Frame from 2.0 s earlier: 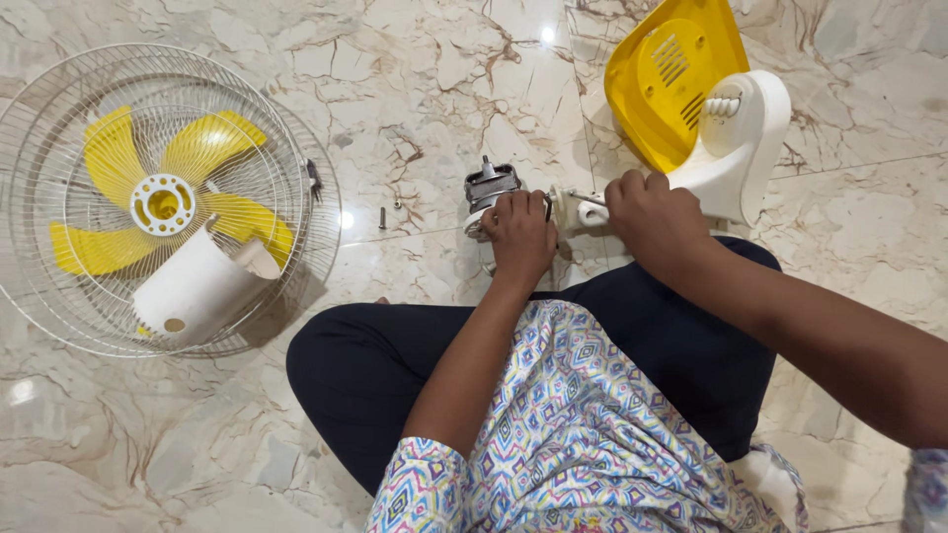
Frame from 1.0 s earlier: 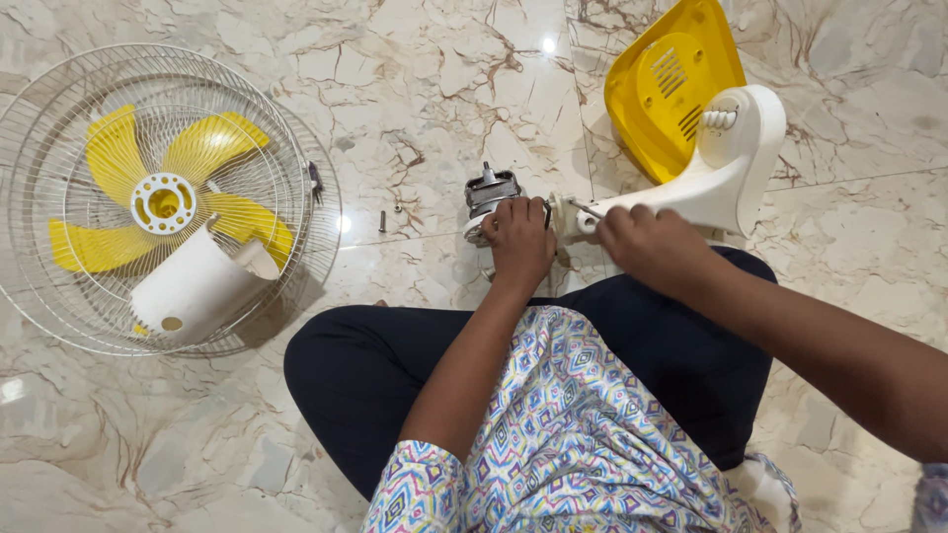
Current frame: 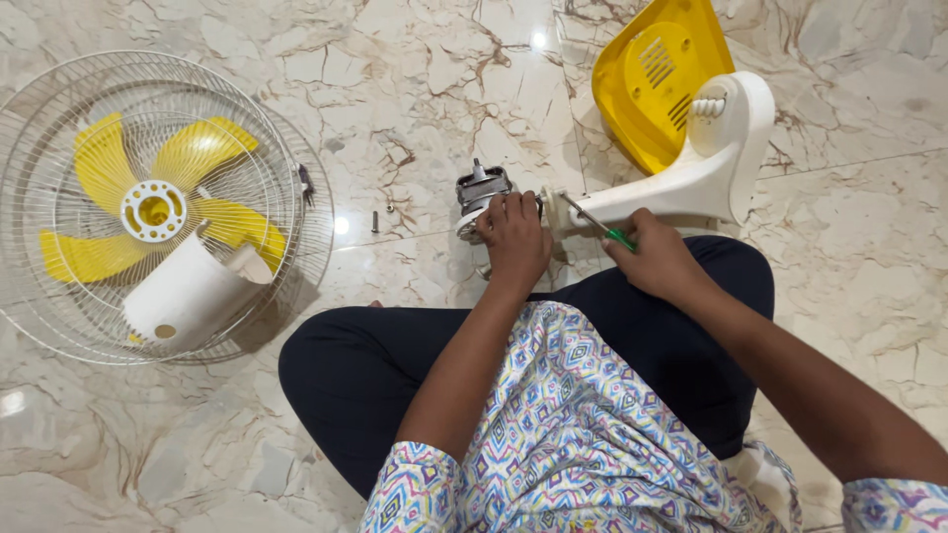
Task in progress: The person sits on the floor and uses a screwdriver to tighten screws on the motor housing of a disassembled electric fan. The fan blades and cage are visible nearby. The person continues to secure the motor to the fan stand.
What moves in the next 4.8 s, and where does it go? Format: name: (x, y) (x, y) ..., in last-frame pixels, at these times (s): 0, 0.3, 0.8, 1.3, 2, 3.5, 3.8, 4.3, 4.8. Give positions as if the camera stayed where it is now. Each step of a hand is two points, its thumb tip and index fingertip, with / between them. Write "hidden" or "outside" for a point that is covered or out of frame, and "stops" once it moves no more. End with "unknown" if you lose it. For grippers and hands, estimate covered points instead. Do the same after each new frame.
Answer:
green-handled screwdriver: (604, 228) (592, 226) (594, 214) (603, 218) (608, 220) (597, 243) (598, 246) (585, 219) (592, 213)
left hand: (540, 228)/(530, 195) (543, 227)/(531, 193) (573, 231)/(568, 199) (584, 234)/(577, 202) (555, 226)/(550, 188) (538, 231)/(539, 207) stops
right hand: (604, 243)/(626, 235) (607, 259)/(604, 229) (580, 216)/(595, 198) (578, 206)/(606, 208) (605, 224)/(631, 217) (610, 244)/(608, 280) (609, 248)/(613, 250) (606, 242)/(609, 229) (619, 236)/(619, 220)

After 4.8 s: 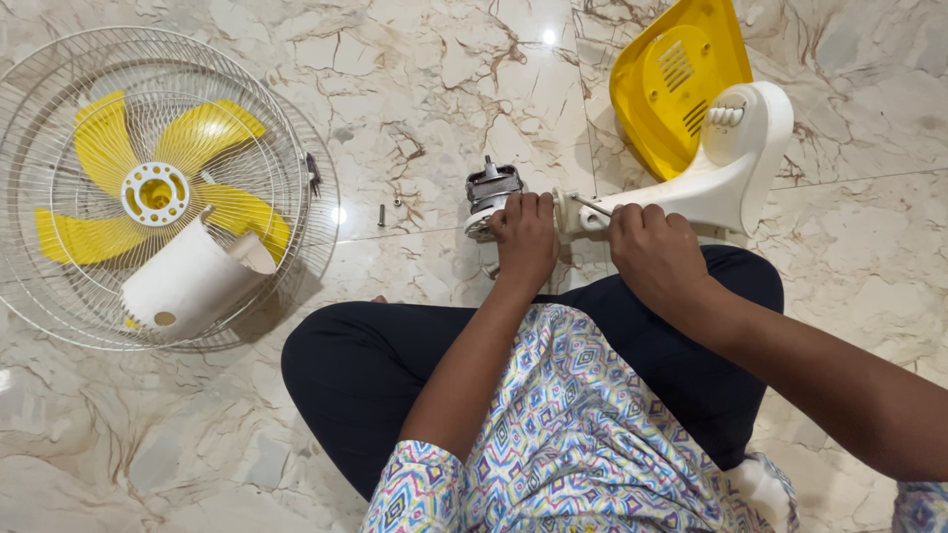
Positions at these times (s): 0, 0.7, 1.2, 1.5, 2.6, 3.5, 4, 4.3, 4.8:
green-handled screwdriver: (603, 212) (601, 212) (599, 212) (597, 212) (605, 210) (605, 211) (582, 204) (589, 208) (612, 214)
right hand: (629, 236)/(631, 219) (626, 236)/(631, 226) (627, 236)/(630, 227) (624, 237)/(628, 226) (630, 234)/(619, 209) (630, 232)/(629, 222) (603, 233)/(605, 226) (597, 224)/(613, 212) (628, 227)/(629, 217)

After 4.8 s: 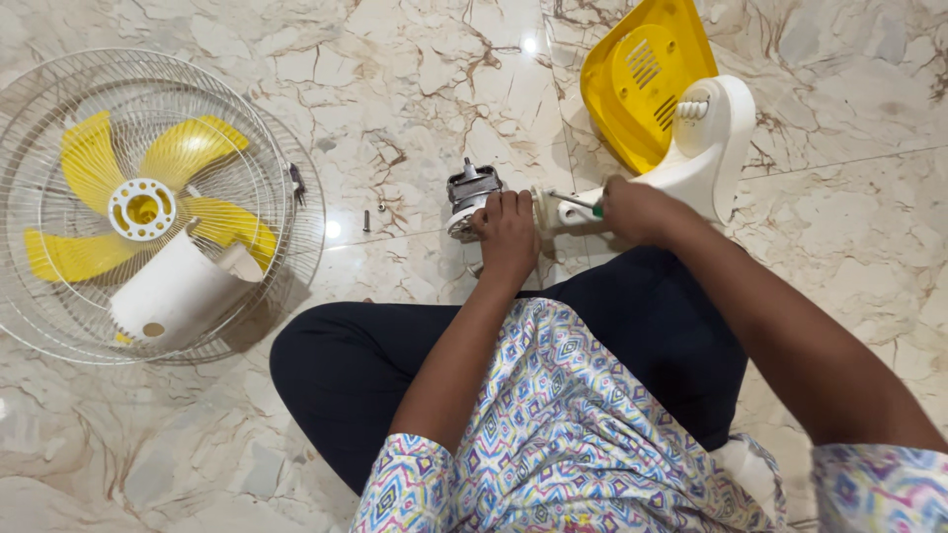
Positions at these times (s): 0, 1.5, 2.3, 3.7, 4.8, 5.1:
green-handled screwdriver: (592, 207) (556, 192) (576, 188) (550, 191) (570, 194) (550, 192)
right hand: (607, 219)/(609, 209) (578, 221)/(581, 206) (609, 197)/(606, 186) (573, 205)/(572, 190) (600, 207)/(600, 199) (574, 196)/(577, 191)

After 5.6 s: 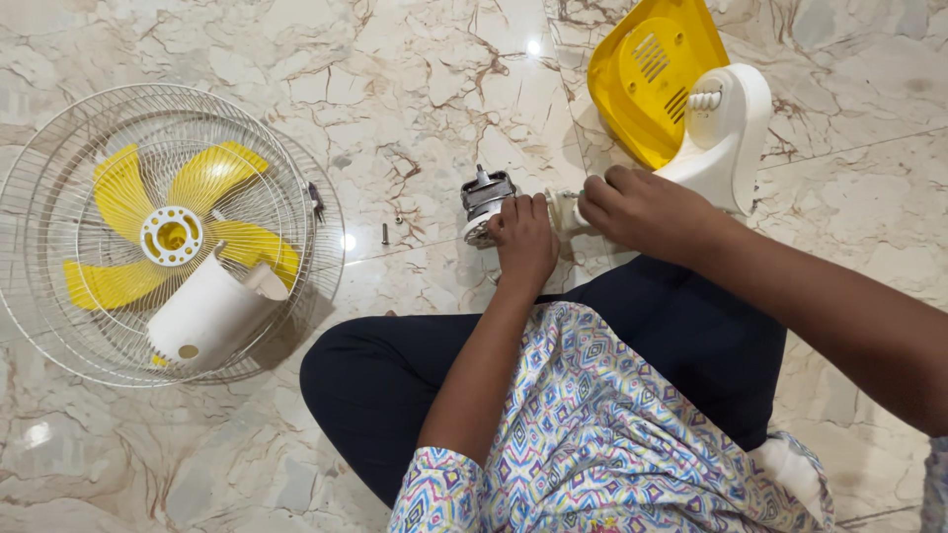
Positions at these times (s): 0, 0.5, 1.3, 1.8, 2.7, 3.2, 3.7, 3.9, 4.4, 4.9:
green-handled screwdriver: (573, 195) (576, 190) (573, 191) (594, 190) (597, 187) (588, 194) (593, 198) (585, 201) (605, 193) (595, 197)
right hand: (610, 219)/(601, 203) (596, 190)/(608, 186) (605, 199)/(605, 189) (610, 189)/(623, 184) (619, 195)/(625, 183) (605, 196)/(616, 186) (618, 218)/(616, 205) (606, 225)/(614, 218) (613, 198)/(632, 194) (630, 215)/(629, 199)

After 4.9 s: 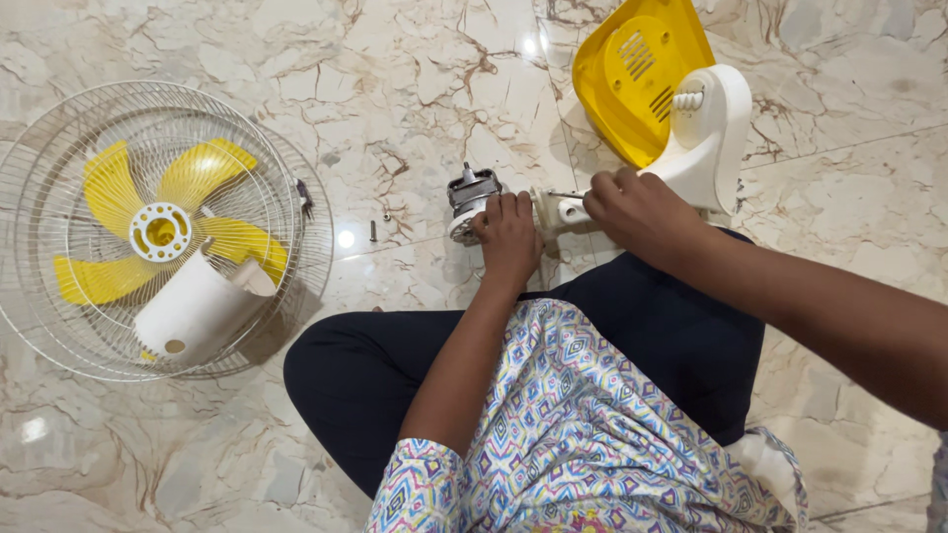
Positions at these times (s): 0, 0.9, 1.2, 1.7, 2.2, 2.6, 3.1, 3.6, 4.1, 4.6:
green-handled screwdriver: (578, 195) (593, 199) (605, 214) (607, 214) (595, 217) (597, 217) (581, 211) (570, 202) (582, 209) (561, 203)
right hand: (611, 213)/(610, 197) (600, 200)/(620, 207) (615, 220)/(633, 225) (616, 230)/(623, 210) (610, 238)/(612, 216) (612, 238)/(613, 218) (598, 231)/(601, 225) (590, 219)/(596, 220) (604, 234)/(612, 231) (584, 226)/(593, 214)

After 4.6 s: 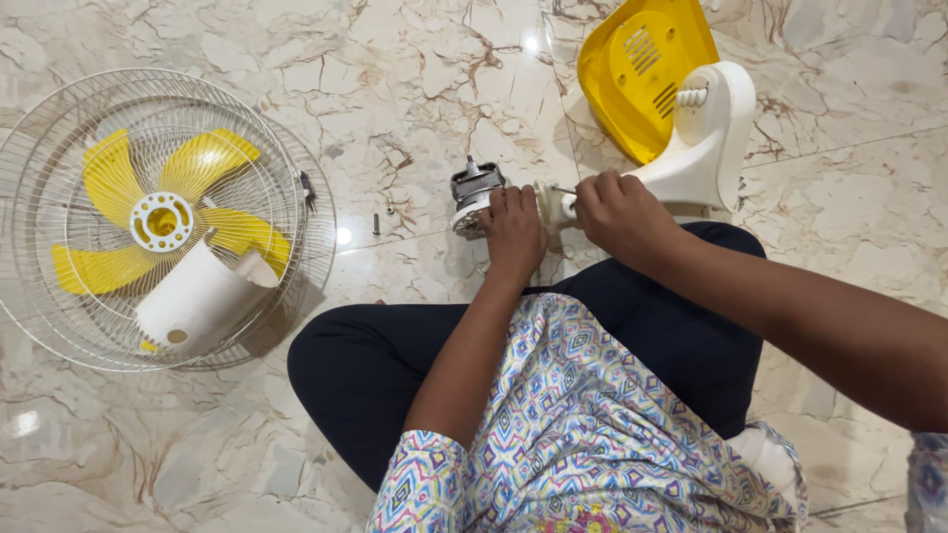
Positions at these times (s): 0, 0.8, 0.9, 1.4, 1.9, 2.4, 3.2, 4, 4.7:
green-handled screwdriver: (570, 191) (565, 185) (565, 184) (569, 187) (585, 185) (556, 183) (565, 187) (571, 190) (591, 251)
right hand: (593, 214)/(602, 201) (586, 207)/(595, 197) (587, 194)/(595, 185) (598, 198)/(607, 192) (613, 195)/(621, 189) (584, 192)/(589, 188) (596, 200)/(598, 192) (591, 191)/(598, 188) (604, 252)/(601, 241)

